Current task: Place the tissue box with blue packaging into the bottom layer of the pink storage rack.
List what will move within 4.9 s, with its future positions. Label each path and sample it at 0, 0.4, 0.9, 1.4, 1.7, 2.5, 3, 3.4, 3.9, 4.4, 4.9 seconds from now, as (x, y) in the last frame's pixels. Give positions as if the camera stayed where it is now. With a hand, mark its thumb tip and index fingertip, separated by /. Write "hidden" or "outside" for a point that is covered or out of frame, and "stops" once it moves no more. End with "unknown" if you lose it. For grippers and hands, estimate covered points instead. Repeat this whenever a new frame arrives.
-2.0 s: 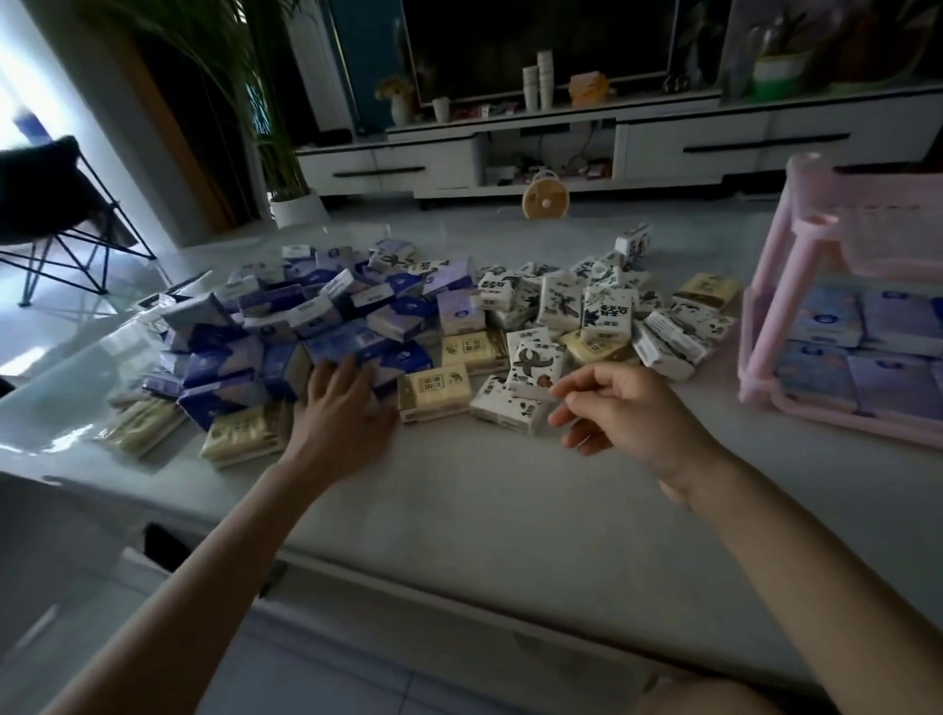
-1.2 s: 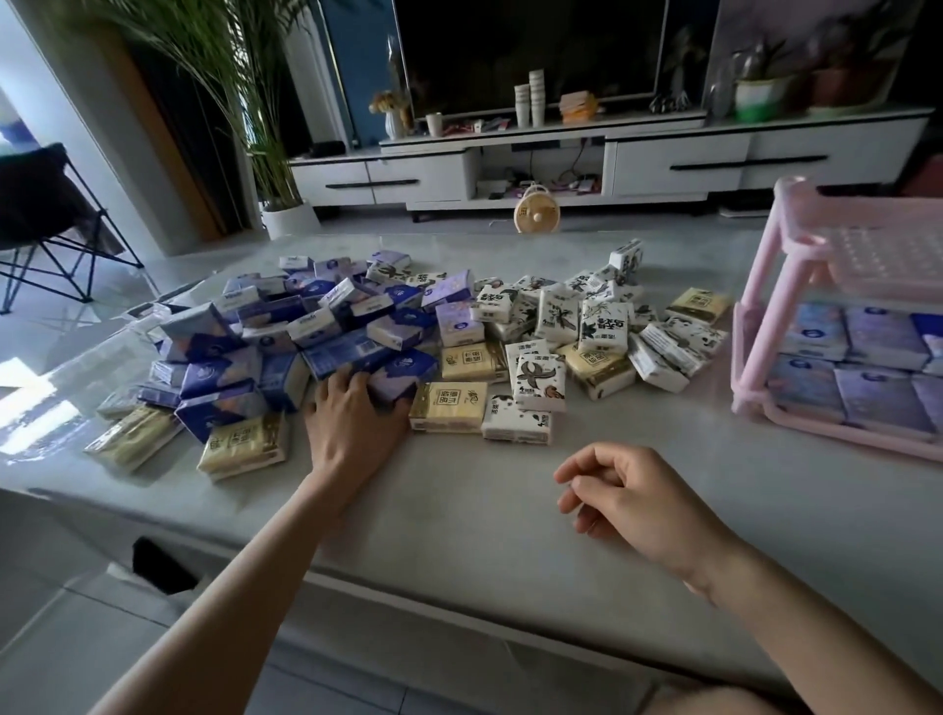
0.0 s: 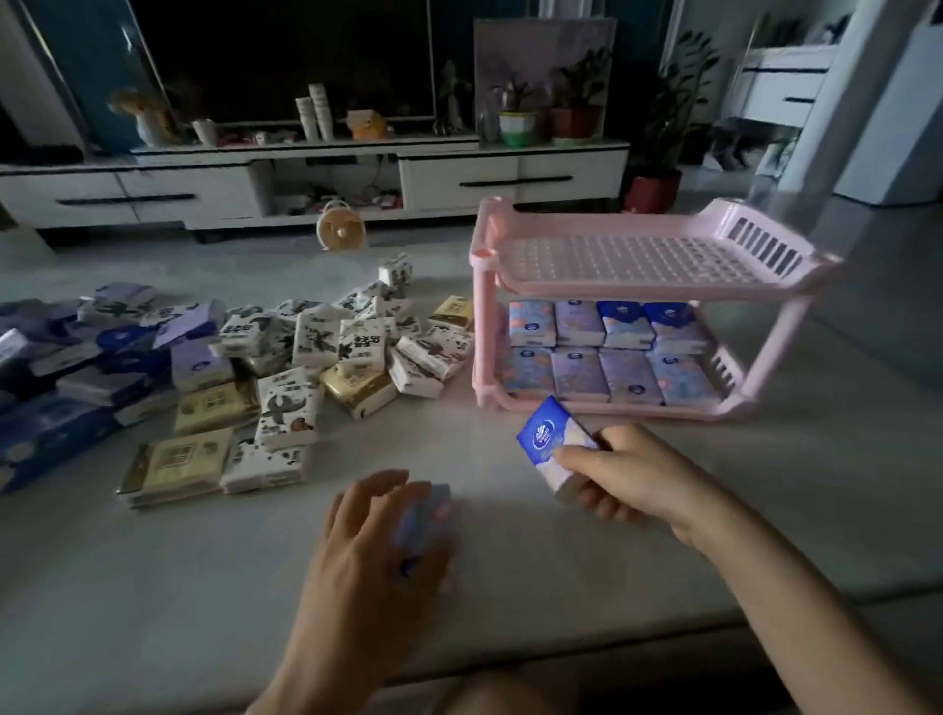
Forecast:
blue and lilac tissue pack: (557, 442) (576, 446) (665, 368) (608, 366) (595, 366) (589, 359) stops
light blue floral tissue pack: (421, 526) (455, 517) (581, 376) (549, 364) (544, 362) (539, 354) (540, 355) (542, 350) (538, 358) stops
purple floral tissue pack: (199, 363) (199, 363) (199, 363) (199, 363) (199, 363) (199, 363) (199, 363) (199, 363) (199, 363) (199, 363) (219, 355)
left hand: (448, 529)/(434, 477) (496, 559)/(468, 457) (602, 416)/(594, 342) (556, 406)/(566, 385) (556, 405)/(556, 385) (553, 418)/(551, 374) (556, 426)/(554, 374) (596, 406)/(593, 379) (368, 448)/(386, 412) (206, 388)/(164, 334) (245, 367)/(203, 335)
right hand: (556, 450)/(563, 475) (577, 474)/(576, 409) (667, 386)/(684, 372) (596, 372)/(627, 358) (598, 383)/(604, 359) (586, 398)/(595, 346) (581, 406)/(581, 361) (586, 385)/(579, 357) (430, 421)/(415, 411) (310, 431)/(289, 435) (316, 442)/(295, 447)

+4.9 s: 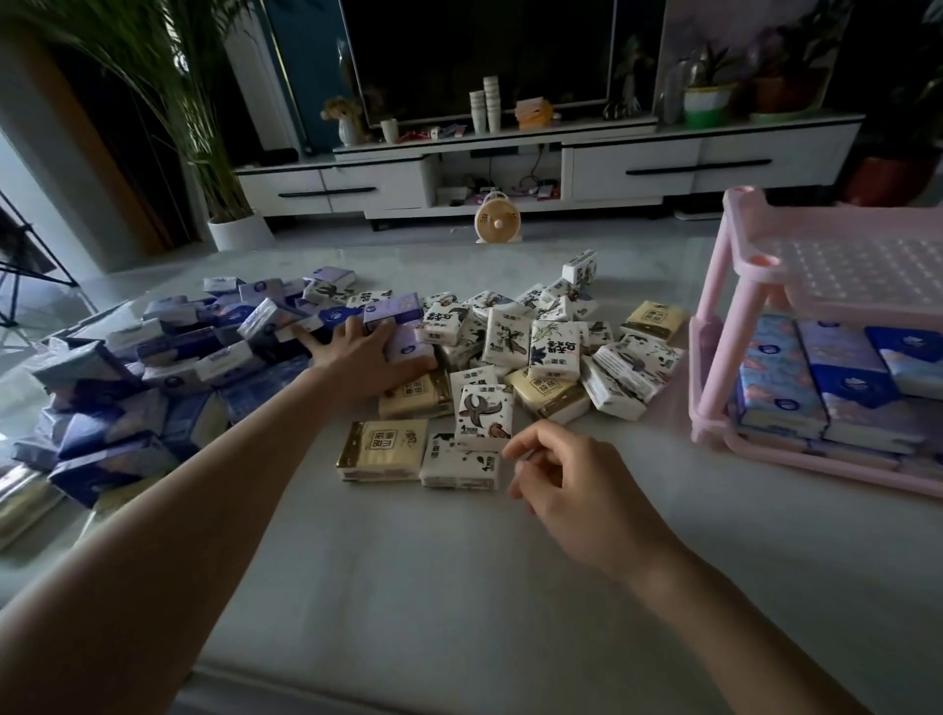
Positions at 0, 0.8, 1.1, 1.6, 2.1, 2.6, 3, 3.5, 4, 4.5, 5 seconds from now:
purple floral tissue pack: (408, 343) (419, 339) (429, 343) (417, 319) (683, 446) (935, 562) outside outside outside outside hidden
blue and lilac tissue pack: hidden hidden hidden (385, 333) (603, 627) (906, 628) outside outside outside outside (935, 419)
left hand: (432, 358)/(395, 322) (443, 368)/(406, 297) (442, 365)/(413, 323) (437, 343)/(387, 285) (777, 529)/(670, 388) (922, 706)/(859, 502) outside outside outside (863, 370)/(825, 326) (799, 362)/(788, 383)
right hand: (516, 457)/(497, 459) (512, 469)/(494, 468) (509, 464)/(490, 465) (516, 445)/(501, 449) (658, 425)/(640, 426) (912, 547)/outside outside outside outside outside (929, 378)/outside

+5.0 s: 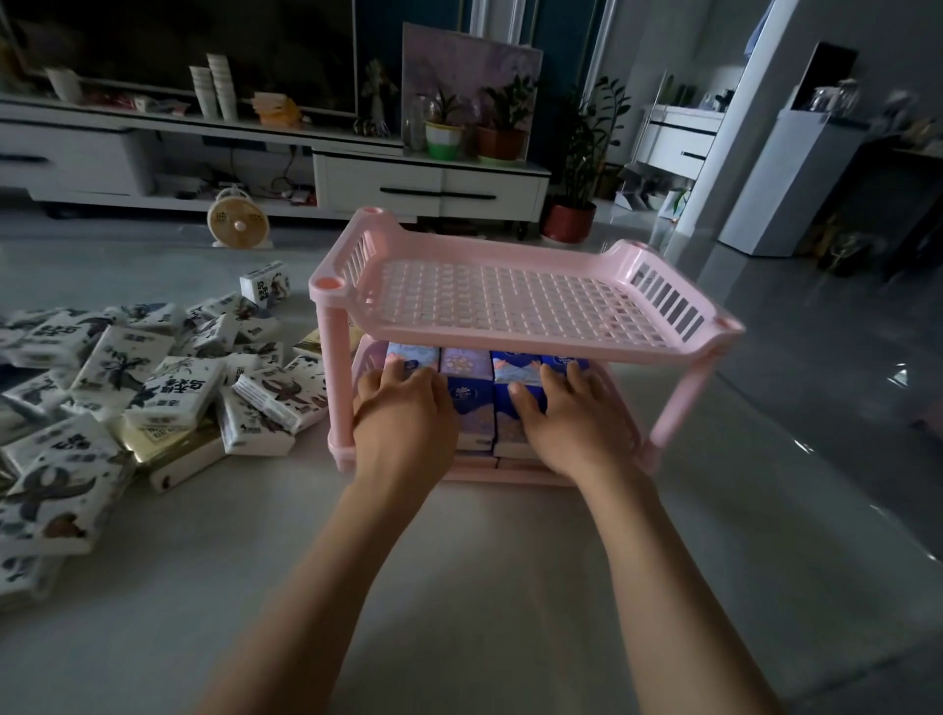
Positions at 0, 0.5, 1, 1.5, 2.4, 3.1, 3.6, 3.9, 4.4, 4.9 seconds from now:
blue and lilac tissue pack: (516, 416) (518, 417) (520, 415) (517, 402) (535, 417) stops
light blue floral tissue pack: hidden hidden hidden hidden hidden hidden hidden outside (248, 652) (349, 678)
left hand: (427, 376)/(429, 395) (444, 418)/(427, 359) (467, 433)/(458, 368) (485, 440)/(467, 368) outside outside outside outside (236, 556)/(219, 611) outside/(204, 538)
right hand: (516, 381)/(543, 358) (534, 390)/(553, 361) (524, 399)/(551, 360) (495, 419)/(506, 373) (88, 566)/(59, 531) outside outside outside (207, 528)/(223, 534) (322, 700)/(353, 515)

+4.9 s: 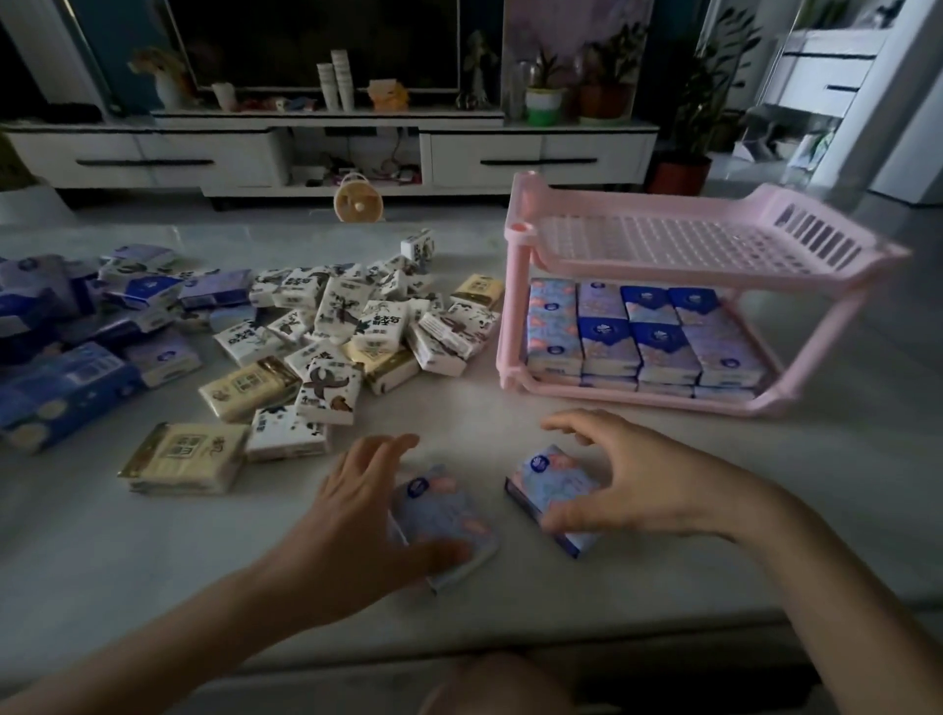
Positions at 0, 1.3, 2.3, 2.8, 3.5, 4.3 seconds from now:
light blue floral tissue pack: (442, 523) (599, 312) (568, 299) stops
light blue floral tissue pack: (560, 497) (674, 315) (598, 303) (597, 300) (614, 301) (614, 301)
long blue tissue pack: (62, 394) (62, 394) (62, 394) (62, 394) (62, 394) (17, 399)
left hand: (471, 575)/(432, 417) (599, 335)/(582, 255) (556, 332)/(557, 266) (558, 327)/(567, 271) (274, 412)/(306, 413) outside
right hand: (531, 519)/(530, 412) (657, 323)/(686, 291) (620, 325)/(613, 285) (627, 332)/(612, 287) (476, 365)/(454, 385) (78, 420)/(48, 341)

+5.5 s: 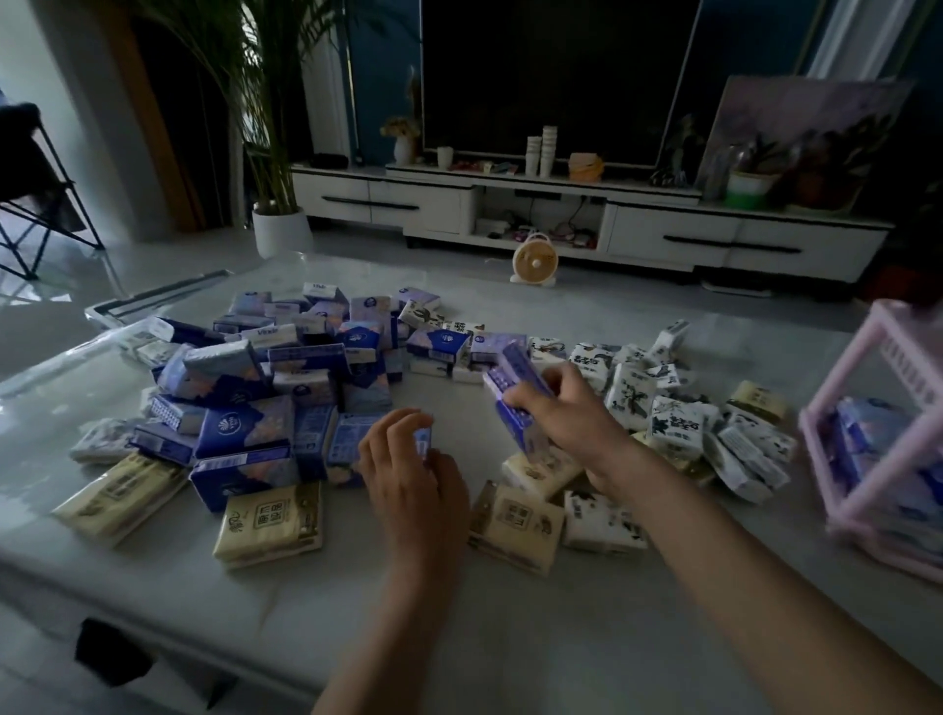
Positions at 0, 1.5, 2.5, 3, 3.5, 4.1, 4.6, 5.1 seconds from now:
blue and pink tissue pack: (514, 413) outside (939, 489) outside (911, 481) (931, 488) outside outside
blue and pink tissue pack: (523, 372) outside outside outside hidden hidden outside outside
pink plastic storage rack: (884, 435) (884, 435) (884, 435) (884, 435) (927, 445) outside stops
long blue tissue pack: (376, 445) hidden hidden hidden hidden hidden (412, 447) (412, 447)
left hand: (433, 450)/(430, 413) outside (920, 610)/(936, 522) outside (931, 562)/(888, 488) (889, 522)/(882, 517) (877, 609)/(886, 575) (595, 468)/(589, 427)
right hand: (502, 386)/(521, 381) outside outside outside (921, 470)/(931, 432) outside/(940, 462) outside/(919, 555) (722, 539)/(713, 518)

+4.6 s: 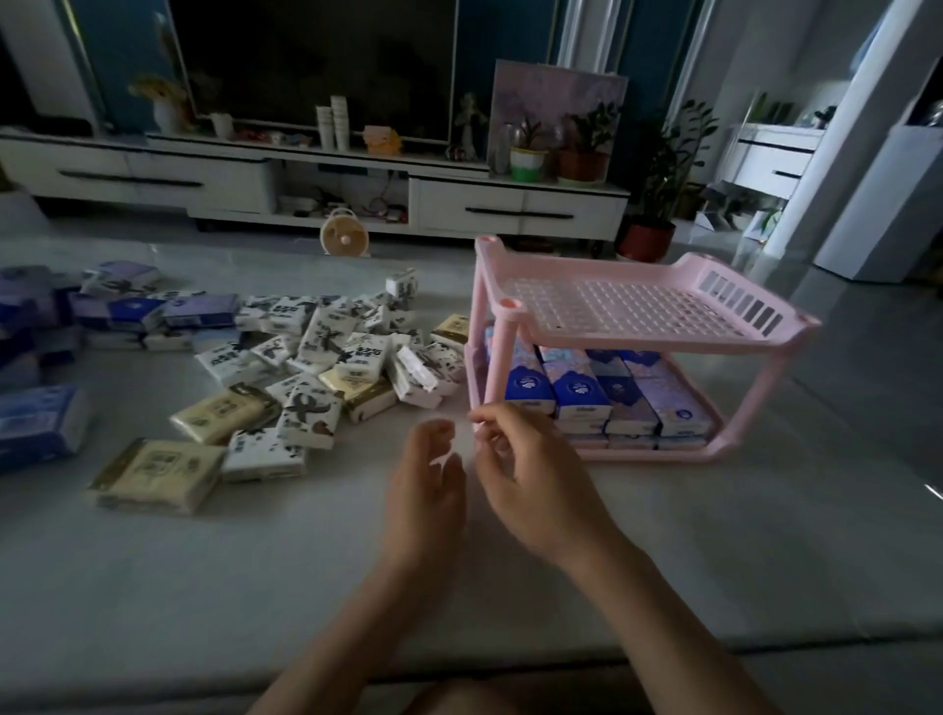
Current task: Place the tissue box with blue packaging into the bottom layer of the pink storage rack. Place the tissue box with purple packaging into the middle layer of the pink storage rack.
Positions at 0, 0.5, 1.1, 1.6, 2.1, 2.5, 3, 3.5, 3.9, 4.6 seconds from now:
blue Vinda tissue pack: hidden hidden outside outside (8, 383) (31, 385) (235, 442) (502, 480) (642, 447) (637, 383)
purple floral tissue pack: (200, 310) (200, 310) (200, 310) (200, 310) (180, 308) (149, 295) (340, 421) (624, 429) (679, 405) (696, 384)
left hand: (460, 462)/(462, 434) (155, 394)/(165, 358) outside outside (12, 362)/(23, 371) (30, 363)/(47, 370) (230, 430)/(236, 441) (524, 499)/(486, 426) (673, 503)/(616, 390) (660, 413)/(617, 334)
right hand: (473, 434)/(461, 410) (301, 434)/(285, 416) outside outside (184, 329)/(187, 266) (133, 322)/(161, 268) (301, 469)/(335, 385) (607, 436)/(632, 405) (661, 403)/(669, 408) (699, 390)/(706, 376)

